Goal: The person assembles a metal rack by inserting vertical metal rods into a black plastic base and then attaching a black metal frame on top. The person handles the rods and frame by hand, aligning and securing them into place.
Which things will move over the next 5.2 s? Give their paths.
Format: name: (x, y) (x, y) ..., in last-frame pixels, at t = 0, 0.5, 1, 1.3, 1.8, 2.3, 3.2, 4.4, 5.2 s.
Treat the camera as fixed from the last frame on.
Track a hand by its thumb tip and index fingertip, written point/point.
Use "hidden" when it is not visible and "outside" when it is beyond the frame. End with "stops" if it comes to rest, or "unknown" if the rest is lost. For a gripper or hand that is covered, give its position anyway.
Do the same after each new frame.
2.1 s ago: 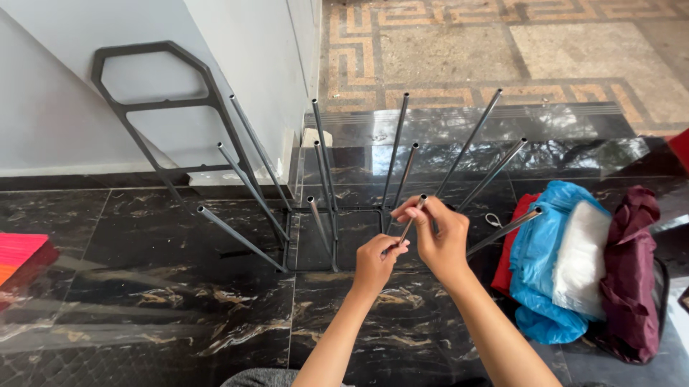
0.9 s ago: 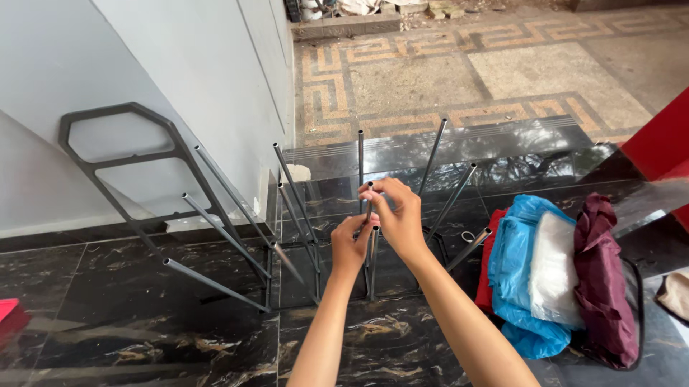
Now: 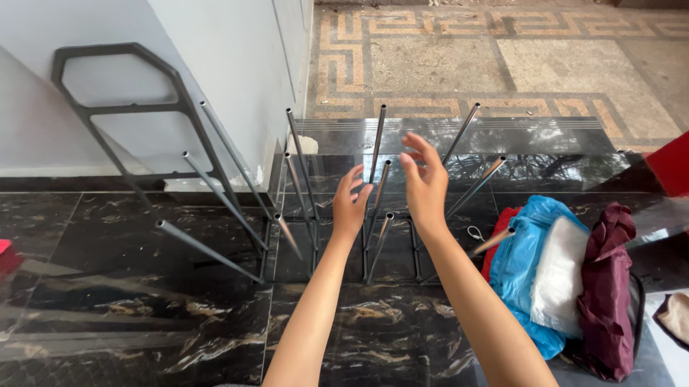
left hand: (369, 188)/(360, 169) (376, 172)/(376, 170) (374, 178)/(375, 179) (357, 210)/(355, 198) (303, 281)/(304, 276) (310, 271)/(310, 268) (292, 252)/(302, 225) (312, 210)/(317, 210) (281, 261)/(285, 246)
right hand: (402, 156)/(409, 135) (374, 134)/(372, 137) (375, 139)/(373, 140) (394, 134)/(393, 113) (371, 224)/(370, 211) (299, 232)/(303, 238) (316, 196)/(314, 178) (286, 131)/(285, 127) (301, 144)/(297, 148)

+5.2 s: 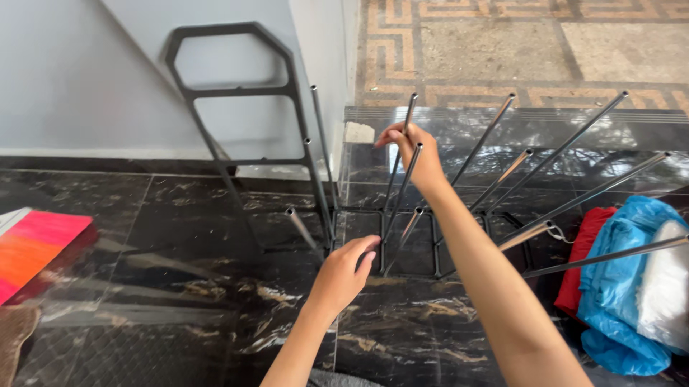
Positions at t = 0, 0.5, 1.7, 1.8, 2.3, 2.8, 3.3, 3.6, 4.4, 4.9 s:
left hand: (371, 256)/(374, 240) (309, 257)/(305, 244) (345, 273)/(350, 256) (343, 255)/(344, 237) (349, 231)/(355, 230) (357, 234)/(353, 232) (337, 207)/(338, 186) (344, 156)/(338, 138) (348, 160)/(350, 161) (276, 204)/(258, 182)
right hand: (392, 131)/(386, 135) (453, 163)/(455, 142) (344, 233)/(343, 236) (363, 236)/(347, 231) (335, 196)/(337, 194) (337, 198)/(341, 200) (356, 200)/(359, 197) (360, 203)/(365, 198) (367, 201)/(371, 197) (359, 194)/(358, 175)

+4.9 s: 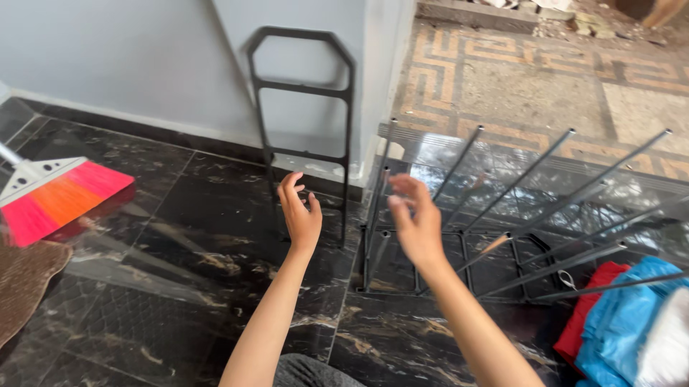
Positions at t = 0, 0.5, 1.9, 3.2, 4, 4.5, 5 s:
black ladder-shaped side frame: (305, 131) (315, 137) (508, 220) (598, 214) (578, 210) (588, 219) (593, 223)
left hand: (312, 195)/(301, 172) (291, 189)/(275, 172) (308, 164)/(325, 142) (396, 226)/(398, 185) (383, 246)/(386, 223) (382, 239)/(386, 226) (393, 249)/(391, 236)
right hand: (394, 197)/(396, 180) (381, 126)/(376, 82) (608, 238)/(636, 213) (630, 262)/(657, 260) (628, 260)/(656, 248) (623, 272)/(651, 233) (518, 260)/(513, 232)

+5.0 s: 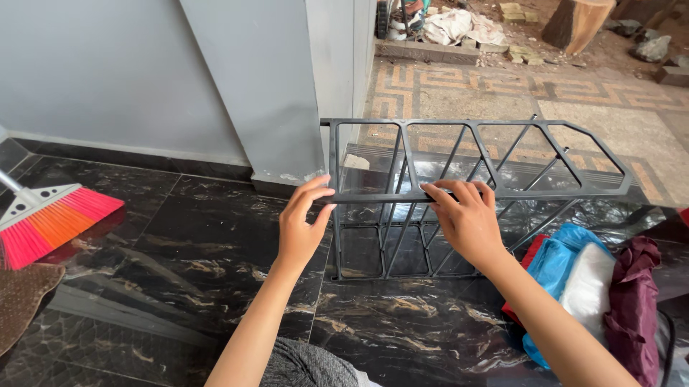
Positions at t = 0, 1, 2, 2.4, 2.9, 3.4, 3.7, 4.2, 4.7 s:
black ladder-shaped side frame: (465, 161) (464, 155) (469, 137) (500, 102) (203, 114) (283, 158) (244, 244) stops
black rack base with metal rods: (433, 217) (433, 217) (433, 217) (433, 217) (433, 217) (433, 217) (433, 217) (424, 206) (417, 211)
left hand: (333, 205)/(328, 191) (390, 204)/(391, 177) (364, 147)/(384, 135) (288, 132)/(305, 114) (186, 204)/(187, 194) (262, 238)/(266, 234) (273, 237)/(249, 225) (342, 281)/(339, 262) (336, 270)/(337, 271)
right hand: (432, 206)/(424, 184) (541, 249)/(588, 227) (568, 225)/(632, 200) (611, 160)/outside (484, 193)/(520, 151) (485, 208)/(504, 183) (536, 228)/(555, 214) (487, 271)/(493, 251) (478, 281)/(484, 265)

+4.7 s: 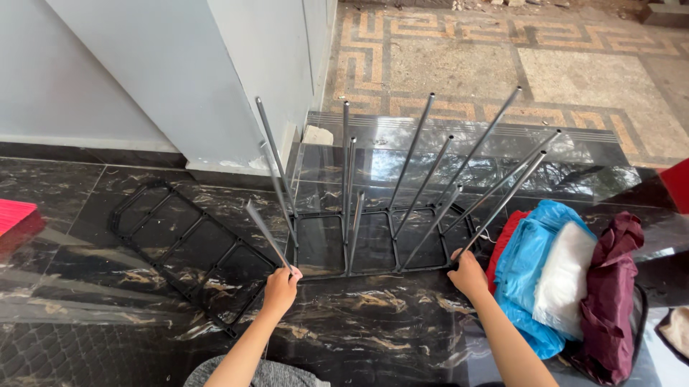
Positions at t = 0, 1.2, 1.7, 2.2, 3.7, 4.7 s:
black rack base with metal rods: (382, 202) (376, 207) (365, 228) (367, 243) (381, 272) (384, 272)
left hand: (297, 275)/(297, 275) (277, 273)/(278, 281) (266, 297)/(267, 305) (267, 303)/(267, 311) (285, 287)/(280, 298) (229, 270)/(223, 264)
right hand: (449, 273)/(455, 256) (475, 296)/(477, 293) (474, 310)/(476, 308) (481, 326)/(481, 324) (496, 322)/(491, 321) (353, 258)/(350, 240)

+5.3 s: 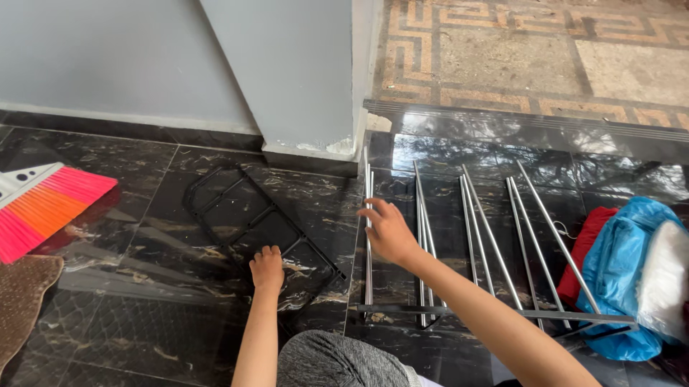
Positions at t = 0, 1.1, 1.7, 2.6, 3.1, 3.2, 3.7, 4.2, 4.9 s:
black ladder-shaped side frame: (262, 231) (533, 234) (488, 154) (538, 142) (512, 131) (503, 128) (491, 137) (480, 147) (469, 152)
black rack base with metal rods: (468, 258) (468, 258) (468, 258) (468, 258) (445, 269) (445, 275) (432, 284) stops
left hand: (274, 265)/(273, 251) (371, 203)/(375, 195) (415, 162)/(410, 154) (429, 232)/(427, 197) (415, 258)/(404, 228) (416, 264)/(407, 230) (425, 244)/(413, 212) (411, 178)/(410, 163) (403, 182)/(414, 171)
right hand: (370, 231)/(360, 214) (653, 204)/outside outside (578, 149)/(572, 141) (541, 143)/(542, 136) (533, 140)/(535, 133) (520, 132)/(516, 128) (515, 140)/(505, 138) (505, 164)/(510, 139)

